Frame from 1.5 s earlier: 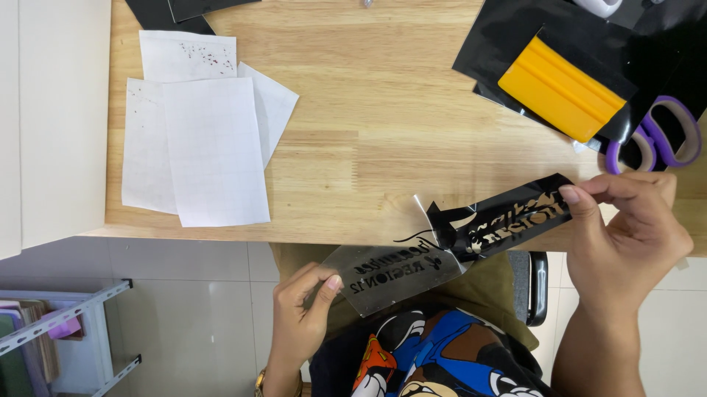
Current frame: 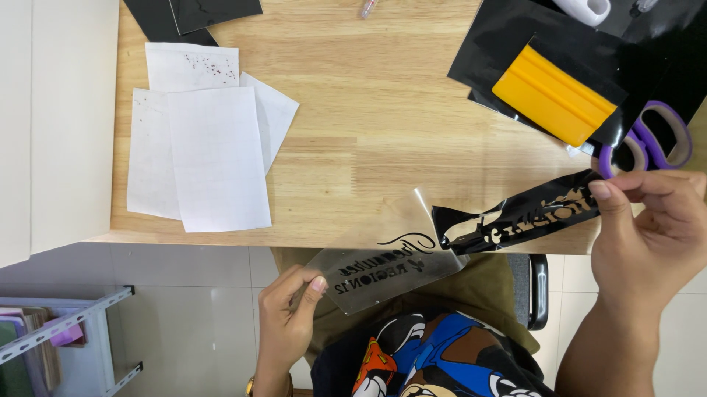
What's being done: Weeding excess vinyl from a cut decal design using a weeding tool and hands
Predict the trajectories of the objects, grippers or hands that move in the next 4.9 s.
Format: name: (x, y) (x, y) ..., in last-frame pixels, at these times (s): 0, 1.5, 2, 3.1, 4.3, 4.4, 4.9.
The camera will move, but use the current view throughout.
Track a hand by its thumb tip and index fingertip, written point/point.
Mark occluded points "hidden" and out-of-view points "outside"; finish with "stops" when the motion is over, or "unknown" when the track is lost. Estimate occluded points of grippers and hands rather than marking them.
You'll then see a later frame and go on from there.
clear decal sheet with black lettering: (389, 262) (378, 249) (363, 238) (398, 243) (414, 271) (411, 271) (427, 274)
black excess vinyl strip: (524, 215) (628, 316) outside hidden hidden hidden hidden
left hand: (320, 278)/(326, 292) (336, 275)/(346, 285) (319, 266)/(327, 270) (353, 274)/(367, 253) (369, 314)/(359, 267) (371, 311)/(358, 264) (412, 327)/(372, 265)
right hand: (598, 173)/(618, 182) (706, 392)/(700, 372) outside outside (447, 297)/(470, 283) (451, 298)/(472, 282) (490, 314)/(497, 307)

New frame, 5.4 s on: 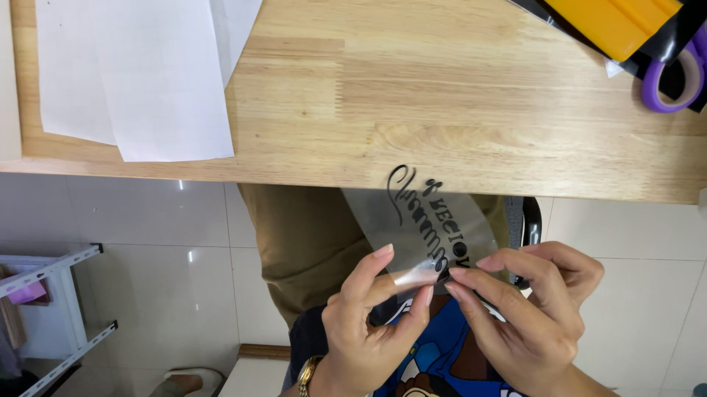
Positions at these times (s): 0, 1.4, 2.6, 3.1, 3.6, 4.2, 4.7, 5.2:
clear decal sheet with black lettering: (425, 221) (402, 217) (409, 216) (443, 191) (469, 152) stops
left hand: (433, 288)/(389, 251) (437, 284)/(433, 280) (439, 285)/(428, 271) (425, 248)/(393, 216) (421, 206)/(419, 198) (465, 282)/(465, 279) (467, 286)/(468, 286) (461, 281)/(468, 269)
right hand: (452, 274)/(457, 266) (458, 271)/(460, 276) (460, 271)/(457, 272) (527, 259)/(522, 255) (525, 277)/(496, 271) (491, 308)/(464, 279) (477, 287)/(483, 277) (491, 286)/(487, 285)

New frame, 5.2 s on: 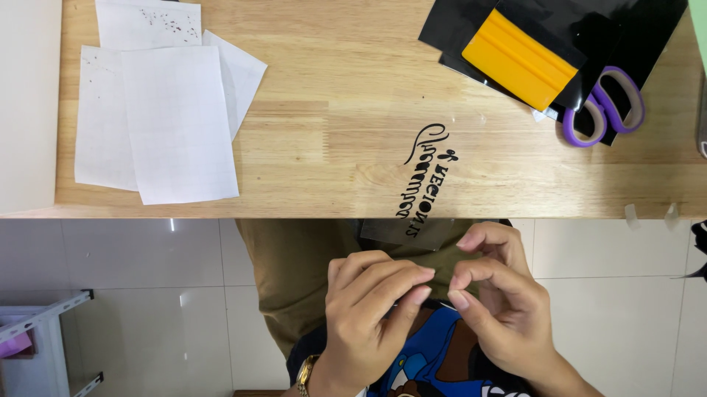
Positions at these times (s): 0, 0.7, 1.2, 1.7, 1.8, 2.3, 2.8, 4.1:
left hand: (425, 283)/(431, 274) (429, 291)/(437, 282) (401, 274)/(385, 241) (471, 307)/(469, 299) (476, 310)/(473, 303) (481, 314)/(471, 304) (421, 311)/(419, 302) outside
right hand: (455, 290)/(452, 290) (450, 283)/(452, 279) (409, 325)/(411, 323) (649, 290)/(549, 202) (654, 306)/(556, 207) (684, 333)/(592, 219) (674, 368)/(575, 249) (130, 327)/(60, 302)

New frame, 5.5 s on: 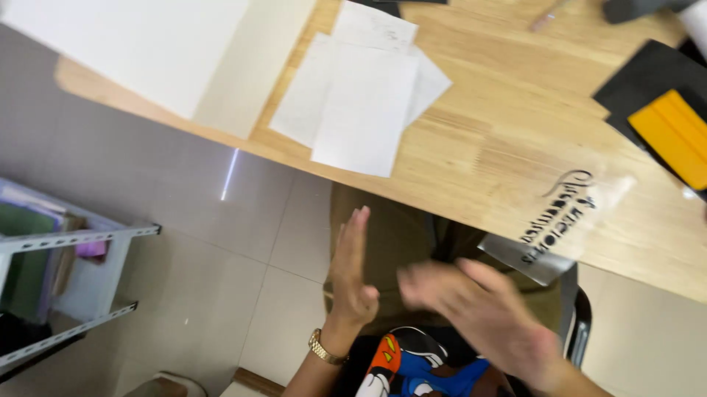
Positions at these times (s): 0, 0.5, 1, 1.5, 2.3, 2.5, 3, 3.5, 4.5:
clear decal sheet with black lettering: (555, 217) (567, 239) (576, 244) (573, 240) (570, 230) (566, 232) (575, 226) (577, 226) (577, 233)
left hand: (370, 294)/(360, 218) (530, 261)/(538, 244) (545, 276)/(550, 270) (572, 271)/(581, 270) (585, 260)/(594, 262) (585, 263)/(595, 262) (574, 259)/(579, 243) (564, 262)/(549, 216) (562, 268)/(549, 220)
right hand: (551, 338)/(463, 266) (590, 295)/(601, 283) (576, 266)/(580, 260) (590, 265)/(597, 261) (596, 264)/(597, 268) (601, 262)/(600, 272) (614, 277)/(609, 269) (624, 321)/(609, 317) (611, 338)/(611, 338)

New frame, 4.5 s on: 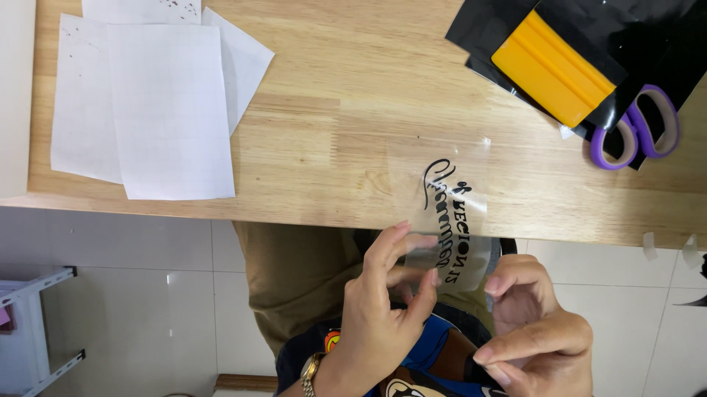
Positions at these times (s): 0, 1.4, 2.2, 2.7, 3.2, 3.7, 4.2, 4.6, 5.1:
clear decal sheet with black lettering: (449, 223) (444, 220) (441, 221) (434, 221) (436, 230) (425, 227) stops
left hand: (434, 275)/(406, 227) (431, 271)/(404, 223) (420, 271)/(393, 216) (425, 283)/(371, 207) (428, 277)/(369, 204) (433, 285)/(395, 223) (430, 284)/(405, 241) (431, 286)/(398, 233) (429, 285)/(402, 239)
right hand: (483, 359)/(483, 362) (430, 316)/(446, 309) (482, 294)/(499, 284) (457, 266)/(464, 253) (451, 260)/(455, 256) (456, 260)/(453, 261) (456, 261)/(455, 265) (458, 263)/(454, 265) (458, 270)/(453, 267)

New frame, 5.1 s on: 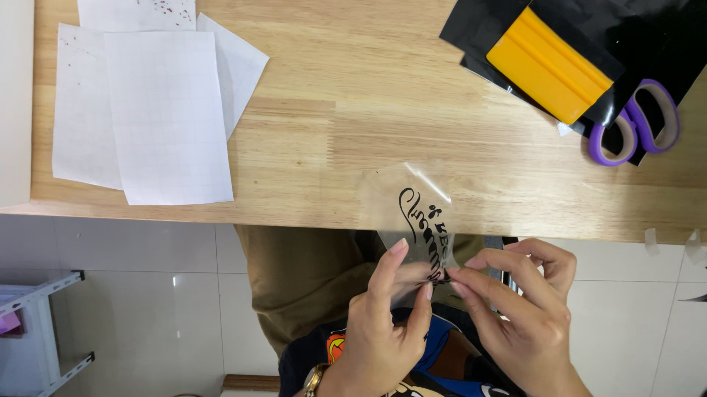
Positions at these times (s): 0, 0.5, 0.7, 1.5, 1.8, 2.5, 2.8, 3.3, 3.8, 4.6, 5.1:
clear decal sheet with black lettering: (420, 234) (419, 231) (416, 233) (430, 241) (428, 228) (419, 227) (422, 230) (431, 244) (397, 263) (401, 272) (406, 267)
left hand: (428, 288)/(400, 243) (431, 287)/(410, 253) (431, 286)/(408, 251) (431, 290)/(401, 240) (430, 281)/(388, 221) (422, 276)/(383, 221) (427, 283)/(393, 227) (426, 308)/(373, 232) (402, 278)/(317, 223) (420, 290)/(359, 266) (423, 291)/(345, 236)
right hand: (457, 273)/(453, 270) (459, 265)/(457, 271) (460, 263)/(459, 273) (481, 256)/(483, 258) (446, 356)/(434, 343) (425, 323)/(428, 316) (421, 324)/(436, 306) (468, 268)/(496, 261) (479, 281)/(481, 270) (436, 269)/(436, 271) (442, 269)/(444, 273)

